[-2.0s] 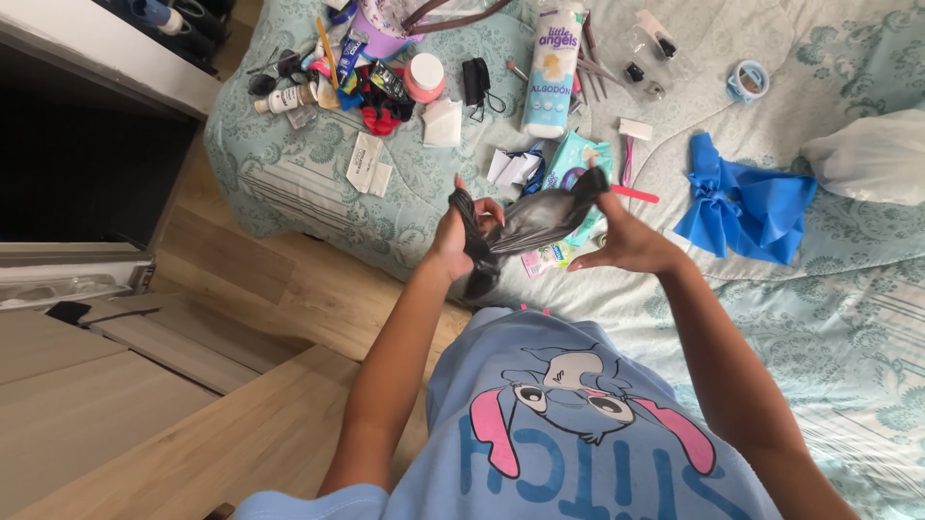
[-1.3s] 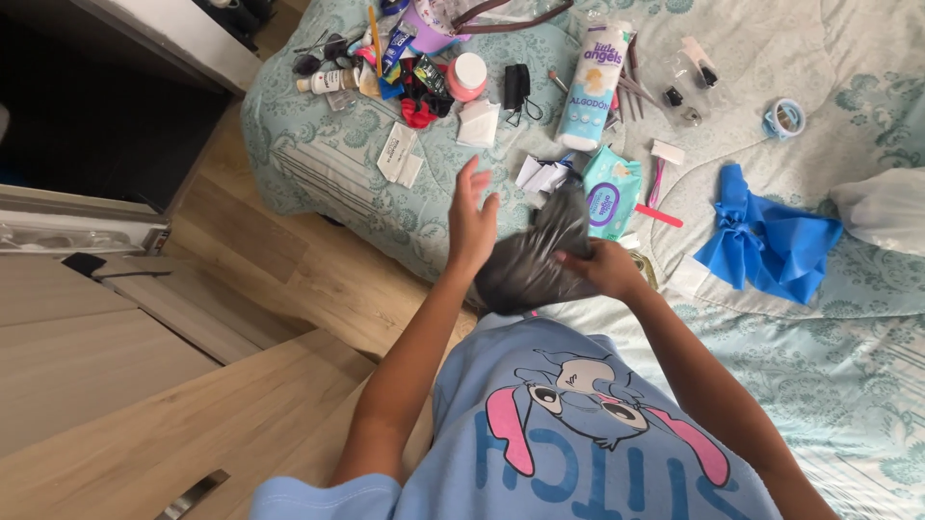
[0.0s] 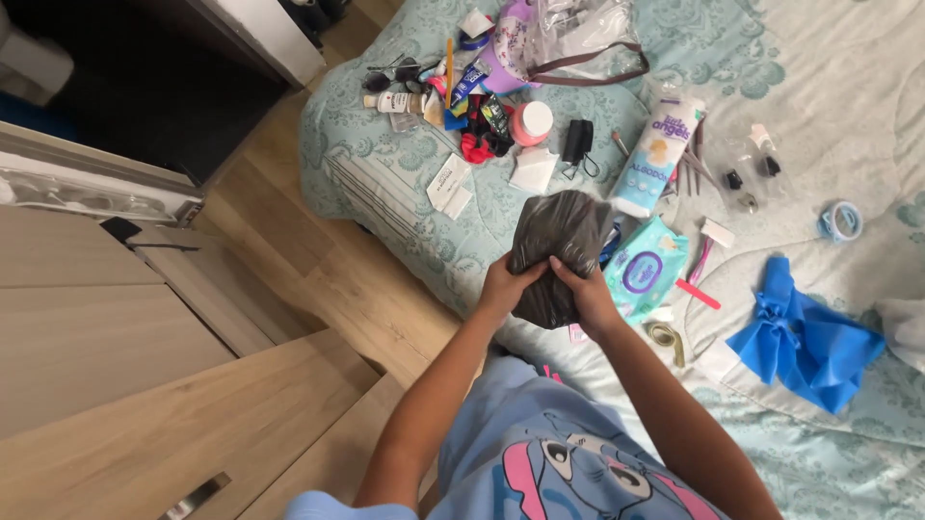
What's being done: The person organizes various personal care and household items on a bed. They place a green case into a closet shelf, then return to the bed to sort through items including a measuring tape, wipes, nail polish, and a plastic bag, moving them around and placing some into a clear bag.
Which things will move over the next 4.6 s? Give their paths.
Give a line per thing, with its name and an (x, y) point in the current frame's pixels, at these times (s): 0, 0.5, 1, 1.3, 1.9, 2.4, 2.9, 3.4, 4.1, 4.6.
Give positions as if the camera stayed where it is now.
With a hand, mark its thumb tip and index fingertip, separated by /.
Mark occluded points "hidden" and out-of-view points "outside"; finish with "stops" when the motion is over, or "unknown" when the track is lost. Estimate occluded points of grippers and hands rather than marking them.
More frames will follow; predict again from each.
black plastic bag: (556, 256) (504, 233) (496, 237) (491, 222) (502, 239) (497, 241) (497, 231) stops
clear pouch with brown trim: (582, 40) (582, 40) (582, 40) (582, 40) (582, 40) (582, 40) (582, 56) (618, 187) (691, 417) (735, 388)
left hand: (556, 264)/(541, 257) (498, 238)/(492, 245) (483, 232)/(481, 223) (474, 225)/(473, 212) (484, 235)/(475, 236) (479, 231)/(470, 235) (498, 174)/(491, 151) (579, 177)/(587, 146) (663, 389)/(678, 356) (717, 390)/(748, 376)
right hand: (550, 257)/(556, 245) (520, 244)/(520, 207) (514, 195)/(509, 207) (512, 182)/(496, 201) (526, 201)/(535, 206) (555, 52)/(562, 74) (595, 50)/(593, 49) (652, 179)/(648, 161) (709, 434)/(721, 417) (750, 424)/(769, 396)

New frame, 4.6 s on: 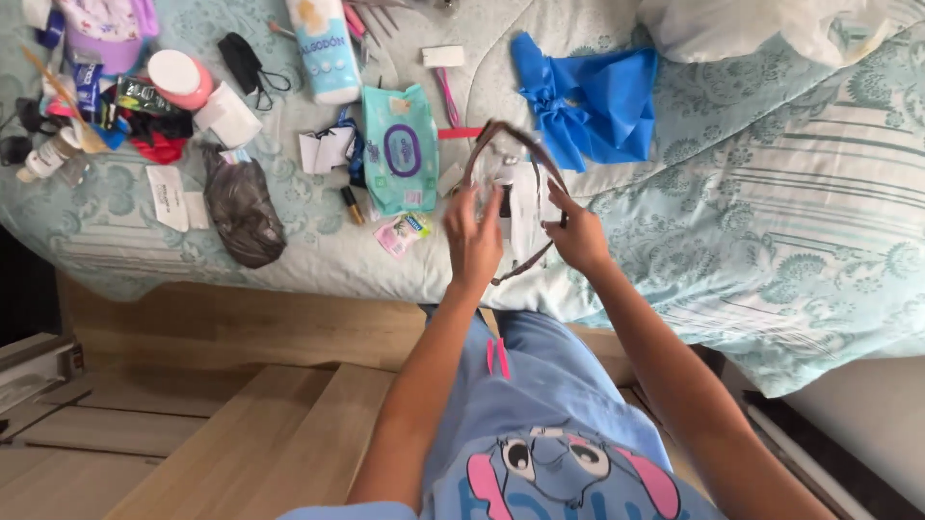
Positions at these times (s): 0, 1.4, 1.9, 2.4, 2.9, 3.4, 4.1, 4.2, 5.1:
clear pouch with brown trim: (517, 202) (496, 140) (505, 140) (495, 143) stops
folded white papers: (523, 209) (523, 209) (523, 209) (512, 158) (498, 166) (488, 178) (516, 169) (511, 170) (547, 179)
left hand: (495, 219)/(495, 191) (521, 165)/(489, 120) (513, 138)/(502, 134) (506, 148)/(493, 136) (480, 148)/(480, 151) (475, 154)/(465, 152) (502, 166)/(485, 165) (498, 168)/(486, 175) (554, 185)/(547, 152)
right hand: (546, 228)/(547, 189) (531, 185)/(538, 116) (533, 181)/(538, 114) (521, 189)/(525, 125) (528, 160)/(526, 139) (500, 171)/(490, 172) (501, 189)/(524, 184) (497, 192)/(523, 176) (557, 182)/(558, 173)

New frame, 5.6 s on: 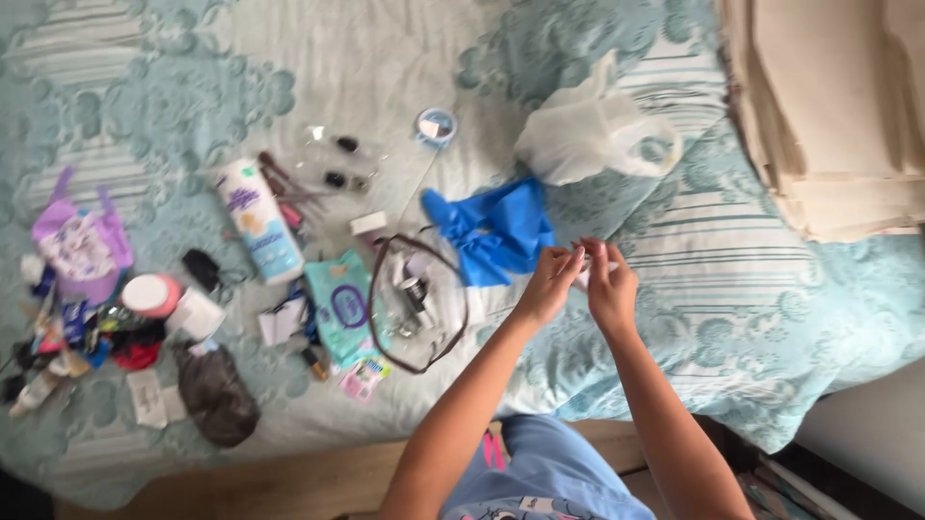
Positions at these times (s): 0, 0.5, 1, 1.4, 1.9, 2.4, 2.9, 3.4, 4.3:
folded white papers: (590, 270) (684, 149) (581, 235) hidden hidden hidden hidden hidden hidden
white plastic bag: (596, 133) (585, 138) (538, 209) (556, 229) (532, 227) (529, 239) stops
crumpled white paper scraps: (418, 266) (418, 266) (418, 266) (418, 266) (418, 266) (418, 266) (418, 266) (404, 287) (365, 345)
left hand: (584, 259)/(586, 269) (611, 133)/(604, 122) (523, 227)/(503, 181) (532, 285)/(532, 217) (503, 275)/(460, 229) (443, 337)/(435, 321) (437, 305)/(432, 294) (419, 281)/(422, 273) (389, 342)/(392, 344)
right hand: (597, 244)/(583, 236) (696, 121)/(688, 105) (589, 215)/(583, 219) (547, 229)/(548, 229) (523, 293)/(520, 260) (524, 306)/(513, 275) (521, 312)/(512, 287) (526, 317)/(521, 297) (460, 327)/(445, 306)

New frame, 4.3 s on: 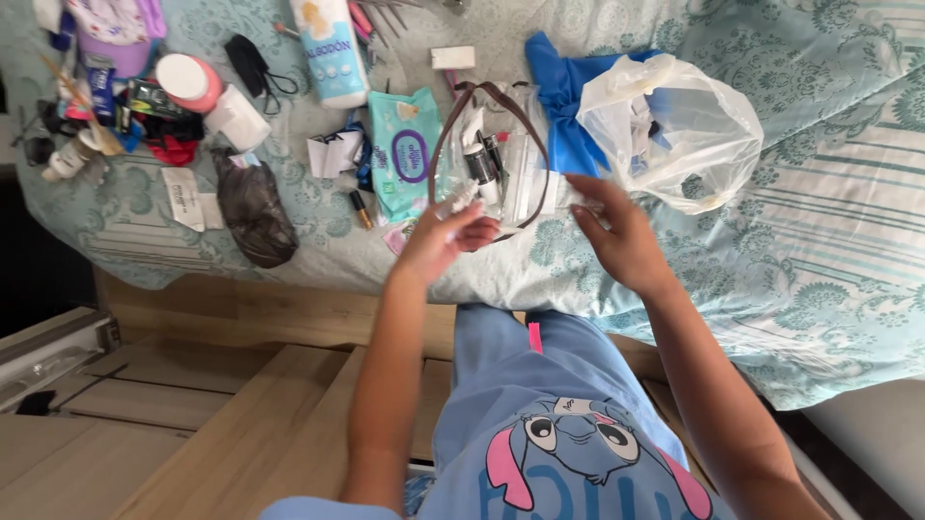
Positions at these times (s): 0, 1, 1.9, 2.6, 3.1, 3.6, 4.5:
clear pouch with brown trim: (493, 159) (493, 159) (493, 159) (493, 159) (464, 168) (461, 168) (409, 167)
crumpled white paper scraps: (460, 204) (535, 210) hidden hidden hidden hidden hidden
black bottle with white cap: (481, 170) (481, 170) (481, 170) hidden hidden (458, 173) (357, 227)
black nail polish bottle: (494, 159) (494, 159) (494, 159) hidden hidden (466, 158) (387, 212)
left hand: (482, 206)/(481, 210) (536, 230)/(541, 195) (658, 118)/(647, 119) (488, 159)/(501, 147) (487, 160)/(482, 157) (467, 213)/(461, 164) (360, 248)/(419, 182)
right hand: (576, 212)/(565, 182) (541, 224)/(550, 169) (722, 168)/(720, 166) (601, 246)/(607, 230) (591, 241)/(593, 226) (500, 239)/(497, 214) (430, 237)/(426, 187)

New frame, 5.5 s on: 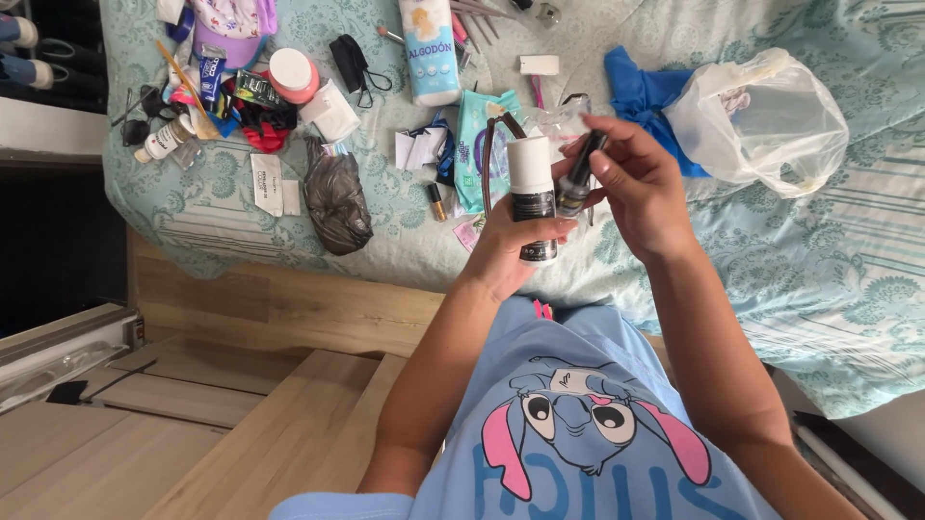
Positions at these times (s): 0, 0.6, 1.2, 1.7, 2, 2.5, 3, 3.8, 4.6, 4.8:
clear pouch with brown trim: (542, 133) (542, 133) (542, 133) (542, 133) (542, 133) (542, 133) (541, 163) (576, 187) (581, 201) (578, 200)
black bottle with white cap: (533, 199) (532, 213) (519, 233) (505, 248) (499, 253) (446, 202) (502, 181) (503, 198) (510, 200) (514, 199)
black nail polish bottle: (580, 175) (591, 184) (576, 212) (560, 227) (552, 234) (461, 201) (513, 182) (516, 194) (525, 194) (530, 193)
clear plastic organizer box: hidden hidden hidden hidden hidden hidden hidden (568, 190) (585, 198) (582, 186)
left hand: (582, 224)/(569, 188) (577, 225)/(579, 186) (562, 255)/(571, 208) (547, 268)/(557, 218) (547, 270)/(551, 216) (485, 217)/(466, 207) (522, 212)/(512, 198) (521, 230)/(502, 208) (526, 229)/(510, 205) (532, 230)/(513, 206)
right hand: (589, 158)/(586, 124) (613, 160)/(605, 114) (592, 187)/(589, 144) (569, 195)/(571, 154) (560, 201)/(562, 159) (567, 184)/(569, 156) (525, 250)/(520, 228) (585, 211)/(581, 196) (563, 219)/(598, 203) (571, 216)/(589, 207)

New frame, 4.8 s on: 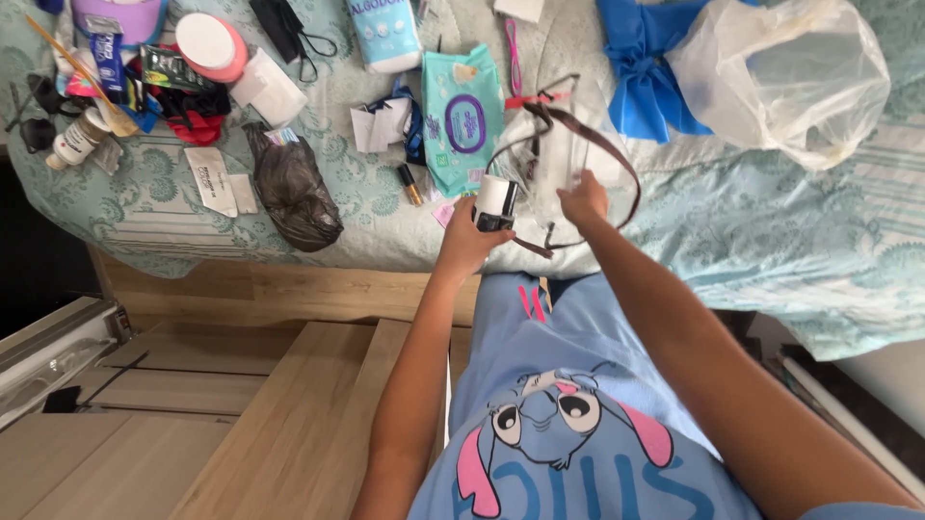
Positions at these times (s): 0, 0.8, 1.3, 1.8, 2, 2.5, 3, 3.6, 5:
clear pouch with brown trim: (564, 173) (595, 255) (595, 255) (595, 255) (595, 255) (595, 255) (595, 255) (595, 255) (533, 162)
black bottle with white cap: (491, 204) (484, 180) hidden hidden hidden (548, 162) stops
clear plastic organizer box: (567, 156) (595, 227) (621, 215) (606, 237) (630, 239) (687, 227) (740, 215) (714, 191) (376, 127)
left hand: (514, 236)/(491, 206) (515, 221)/(484, 182) (598, 215)/(556, 171) (649, 283)/(556, 179) (634, 283)/(567, 183) (597, 263)/(589, 170) (758, 273)/(660, 143) (678, 210)/(651, 161) (493, 195)/(462, 168)
right hand: (557, 192)/(575, 180) (604, 264)/(591, 220) (608, 269)/(692, 182) (614, 292)/(665, 198) (637, 281)/(689, 201) (699, 270)/(767, 190) (762, 266)/(762, 203) (744, 245)/(730, 191) (507, 188)/(512, 149)

